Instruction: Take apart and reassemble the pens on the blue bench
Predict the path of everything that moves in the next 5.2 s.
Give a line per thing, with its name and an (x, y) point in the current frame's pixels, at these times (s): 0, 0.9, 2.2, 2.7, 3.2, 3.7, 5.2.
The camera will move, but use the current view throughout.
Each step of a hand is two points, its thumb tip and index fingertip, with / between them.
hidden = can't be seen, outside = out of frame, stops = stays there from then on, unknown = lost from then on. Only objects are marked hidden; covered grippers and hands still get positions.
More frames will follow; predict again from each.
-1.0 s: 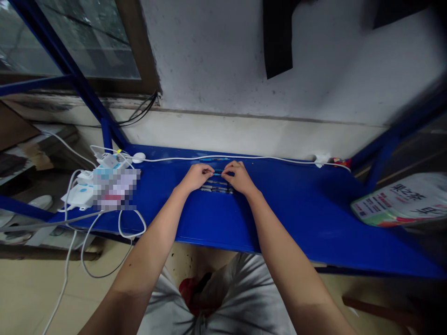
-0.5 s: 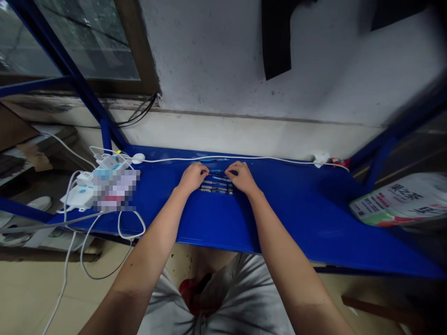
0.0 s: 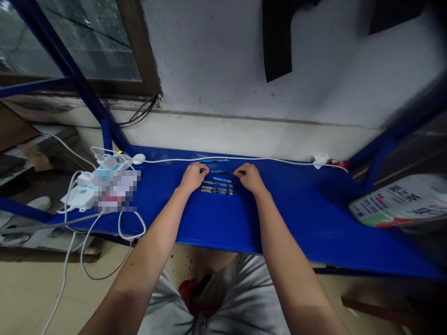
blue pen with grip section: (215, 171) (211, 171) (207, 172) (206, 172) (207, 171) (205, 171) (212, 170)
left hand: (206, 172)/(210, 173) (204, 170)/(207, 170) (199, 170)/(203, 171) (197, 171)/(203, 172) (197, 171)/(203, 172) (196, 170)/(201, 171) (204, 170)/(207, 171)
right hand: (238, 173)/(234, 174) (250, 177)/(242, 177) (247, 178)/(240, 178) (247, 178)/(240, 178) (247, 179)/(239, 179) (245, 177)/(238, 178) (232, 173)/(229, 174)

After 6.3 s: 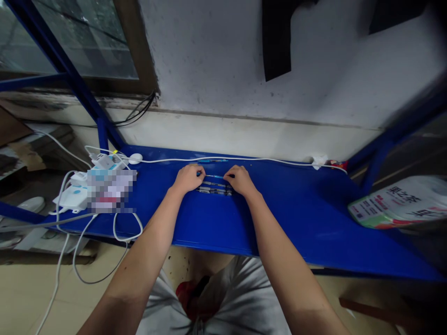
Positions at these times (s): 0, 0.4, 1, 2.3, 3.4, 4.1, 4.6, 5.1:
blue pen with grip section: (210, 176) (209, 173) (205, 159) (208, 159) (210, 161) (215, 163) stops
left hand: (202, 174)/(206, 177) (208, 173)/(212, 171) (207, 156)/(206, 156) (214, 159)/(211, 160) (214, 159)/(212, 159) (213, 162)/(210, 161) (197, 150)/(210, 163) (191, 149)/(213, 163)
right hand: (225, 176)/(223, 178) (224, 175)/(221, 176) (216, 174)/(211, 174) (216, 176)/(211, 176) (216, 174)/(213, 176) (244, 159)/(230, 161) (240, 164)/(236, 163) (242, 164)/(239, 163)

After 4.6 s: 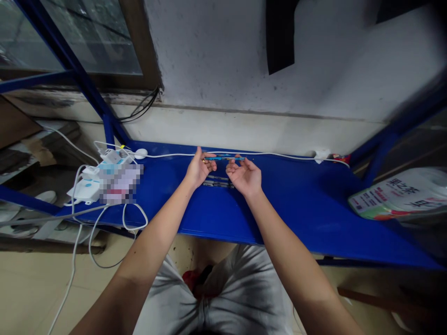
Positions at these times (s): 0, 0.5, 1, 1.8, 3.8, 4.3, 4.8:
black pen with grip section: (217, 179) (217, 179) (217, 179) (217, 179) (218, 173) (219, 172) (216, 160)
left hand: (201, 144)/(213, 157) (195, 143)/(216, 157) (195, 144)/(215, 157) (205, 146)/(213, 156) (212, 173)/(213, 173) (211, 172)/(213, 173) (208, 162)/(210, 162)

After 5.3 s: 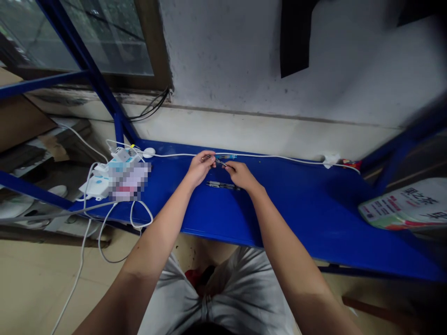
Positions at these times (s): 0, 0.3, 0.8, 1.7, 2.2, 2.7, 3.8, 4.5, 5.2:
black pen with grip section: (216, 162) (217, 161) (217, 159) (215, 158) (217, 159) (214, 159) (208, 164) (201, 158) (205, 161)
clear pen barrel with black clip: hidden hidden hidden hidden hidden (229, 165) (236, 173) stops
left hand: (217, 158)/(216, 154) (220, 158)/(220, 158) (221, 155)/(219, 158) (223, 156)/(216, 153) (225, 159)/(219, 158) (223, 157)/(217, 159) (217, 163)/(207, 163) (212, 160)/(203, 158) (213, 163)/(207, 161)
right hand: (227, 166)/(222, 170) (229, 168)/(224, 172) (230, 168)/(224, 169) (228, 168)/(224, 167) (228, 167)/(224, 166) (227, 167)/(223, 165) (234, 174)/(232, 174) stops

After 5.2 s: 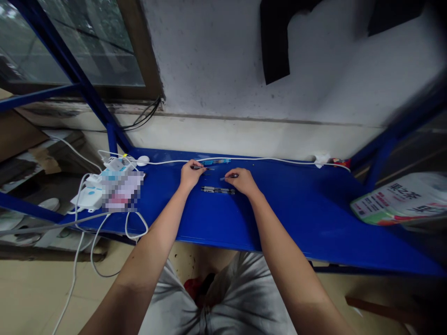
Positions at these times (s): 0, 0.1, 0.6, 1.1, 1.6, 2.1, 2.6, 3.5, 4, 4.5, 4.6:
black pen with grip section: (199, 167) (201, 168) (205, 168) (202, 166) (203, 169) (204, 172) (208, 171) stops
left hand: (207, 168)/(201, 167) (209, 170)/(203, 168) (216, 170)/(207, 168) (211, 166)/(209, 165) (208, 168)/(209, 169) (208, 171)/(209, 172) (215, 171)/(215, 170) (204, 167)/(206, 168) (200, 167)/(203, 167) (211, 174)/(214, 174) (211, 174)/(214, 175)
right hand: (226, 179)/(224, 178) (224, 180)/(223, 178) (223, 172)/(219, 170) (231, 171)/(228, 172) (232, 172)/(228, 173) (231, 176)/(226, 175) (229, 174)/(224, 174) (236, 170)/(231, 170) (237, 169)/(233, 169) (234, 170)/(228, 171) (234, 171)/(228, 171)

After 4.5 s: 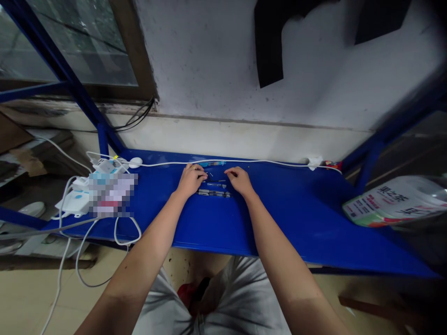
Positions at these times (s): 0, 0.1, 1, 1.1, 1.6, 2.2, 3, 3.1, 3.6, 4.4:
left hand: (206, 176)/(209, 177) (206, 176)/(209, 178) (202, 175)/(203, 178) (204, 175)/(205, 177) (206, 174)/(207, 176) (204, 177)/(206, 179) (205, 176)/(207, 178) (206, 176)/(208, 178) (210, 176)/(213, 176) (217, 176)/(219, 176)
right hand: (229, 173)/(224, 173) (229, 173)/(223, 173) (229, 175)/(221, 175) (227, 176)/(219, 176) (222, 178)/(213, 178) (222, 177)/(214, 172) (224, 175)/(215, 173) (232, 172)/(223, 168) (237, 175)/(227, 171) (218, 175)/(219, 165)

